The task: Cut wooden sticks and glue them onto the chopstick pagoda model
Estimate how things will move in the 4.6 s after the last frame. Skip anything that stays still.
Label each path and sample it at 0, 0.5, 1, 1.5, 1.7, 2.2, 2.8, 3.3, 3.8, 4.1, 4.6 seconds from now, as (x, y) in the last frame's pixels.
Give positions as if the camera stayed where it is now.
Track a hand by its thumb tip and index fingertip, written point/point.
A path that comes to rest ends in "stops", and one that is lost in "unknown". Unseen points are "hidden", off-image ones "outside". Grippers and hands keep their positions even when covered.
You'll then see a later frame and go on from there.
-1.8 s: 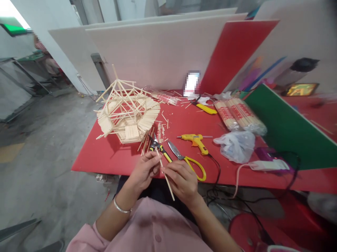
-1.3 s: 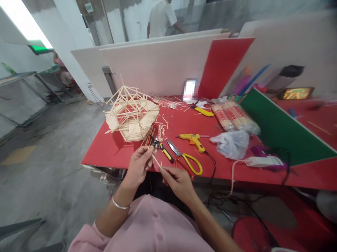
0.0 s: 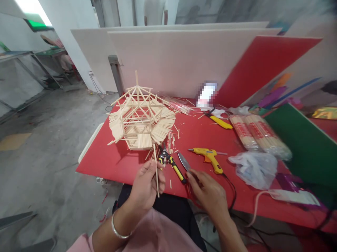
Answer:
wooden stick: (156, 171) (158, 171) (159, 168) (158, 160) stops
left hand: (156, 161)/(160, 167) (159, 161)/(158, 168) (160, 161)/(159, 165) (155, 153)/(158, 155) (154, 151)/(156, 153) stops
right hand: (189, 175)/(188, 172) (161, 185)/(160, 192) (161, 177)/(161, 189) (160, 167)/(161, 177) (160, 167)/(160, 176) (160, 165)/(162, 177) (159, 165)/(160, 176) (159, 165)/(159, 175) (159, 165)/(157, 173) stops

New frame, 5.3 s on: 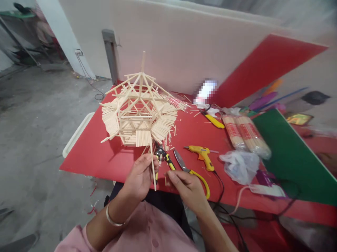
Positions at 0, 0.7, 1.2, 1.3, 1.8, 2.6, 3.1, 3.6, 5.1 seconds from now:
wooden stick: (153, 167) (158, 165) (168, 163) (168, 163) (167, 162) (172, 182) (174, 176) (175, 174) (167, 166)
black and yellow wire cutters: (164, 155) (169, 154) (202, 182) (206, 182) (188, 196) (178, 212) (178, 201) (180, 197) (175, 190)
left hand: (153, 156)/(154, 159) (161, 167)/(157, 171) (171, 165)/(166, 168) (170, 164)/(165, 168) (170, 162)/(164, 168) (169, 183)/(165, 190) (170, 179)/(169, 187) (174, 175)/(165, 187) (161, 169)/(164, 173)
right hand: (170, 172)/(165, 181) (177, 166)/(174, 156) (208, 181)/(185, 172) (216, 190)/(184, 174) (184, 216)/(168, 175) (166, 236)/(160, 189) (171, 224)/(164, 181) (174, 217)/(166, 179) (166, 207)/(162, 174)

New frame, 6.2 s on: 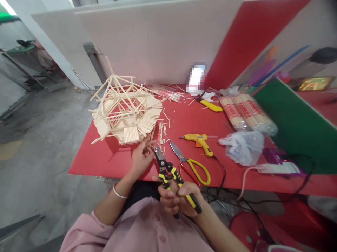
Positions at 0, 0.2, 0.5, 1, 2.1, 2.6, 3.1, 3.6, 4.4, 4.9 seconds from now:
wooden stick: hidden hidden (145, 156) (141, 158) (156, 162) (154, 160) (155, 160) (156, 159) (155, 159) (161, 157)
black and yellow wire cutters: (167, 172) (167, 172) (168, 164) (155, 153) (158, 152) stops
scissors with yellow and red handles: (186, 161) (186, 161) (186, 161) (186, 161) (177, 175) (174, 176) (175, 175) (175, 176) (175, 175) (191, 159)
left hand: (154, 151)/(152, 137) (155, 152)/(150, 141) (146, 152)/(145, 153) (141, 153)/(139, 156) (158, 161)/(159, 161) (157, 162)/(162, 165) (159, 161)/(163, 163) (159, 161)/(164, 164) (159, 160)/(163, 164) (162, 159)/(161, 160)
right hand: (182, 193)/(163, 183) (187, 190)/(161, 183) (165, 176)/(169, 160) (162, 162)/(165, 152) (171, 185)/(173, 165) (168, 183)/(169, 165) (167, 185)/(169, 165) (168, 186)/(169, 168) (168, 183)/(170, 166) (188, 167)/(192, 157)

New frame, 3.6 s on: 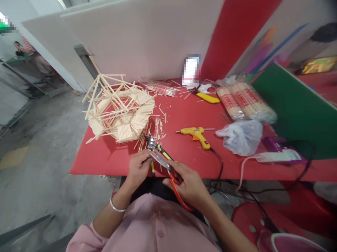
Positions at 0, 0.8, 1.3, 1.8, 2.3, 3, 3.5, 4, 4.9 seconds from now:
wooden stick: (150, 155) (149, 155) (154, 152) (145, 155) (135, 135) (141, 146) (138, 143) (132, 141) (133, 139)
scissors with yellow and red handles: (171, 170) (171, 169) (187, 153) stops
yellow hot glue gun: (196, 134) (196, 134) (196, 134) (196, 134) (196, 134) (196, 134) (198, 133) (184, 128) (144, 112)
left hand: (153, 156)/(158, 159) (153, 155)/(158, 159) (156, 154)/(155, 155) (143, 156)/(145, 154) (129, 138)/(135, 140) (138, 145)/(140, 149) (137, 146)/(139, 151) (130, 143)/(134, 148) (130, 142)/(136, 145)
right hand: (163, 180)/(165, 163) (163, 177)/(166, 160) (184, 160)/(188, 151) (148, 158)/(142, 155) (143, 143)/(136, 140) (155, 154)/(145, 152) (199, 140)/(201, 139) unknown

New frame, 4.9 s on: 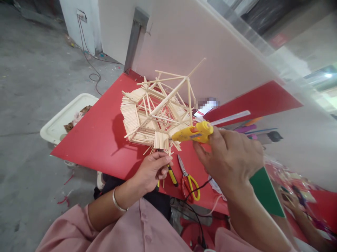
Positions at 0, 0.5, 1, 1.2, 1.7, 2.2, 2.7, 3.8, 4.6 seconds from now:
yellow hot glue gun: (196, 133) (196, 133) (196, 133) (196, 133) (197, 134) (196, 132) (195, 132) (190, 130) (188, 131)
right hand: (200, 141)/(207, 129) (200, 139)/(207, 128) (199, 140)/(206, 127) (199, 139)/(206, 127) (200, 140)/(207, 129) (199, 138)/(206, 126) (197, 136)/(207, 127) (198, 134)/(202, 123) (196, 135)/(196, 125)

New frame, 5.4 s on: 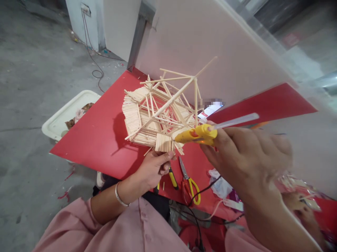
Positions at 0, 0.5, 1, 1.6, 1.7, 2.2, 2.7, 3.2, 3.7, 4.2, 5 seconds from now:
right hand: (205, 139)/(210, 131) (203, 141)/(212, 132) (203, 140)/(213, 132) (204, 139)/(212, 133) (204, 139)/(212, 134) (203, 139)/(213, 134) (203, 140)/(211, 132) (204, 141)/(211, 133) (205, 140)/(214, 133) (207, 141)/(213, 132) (207, 139)/(216, 135)

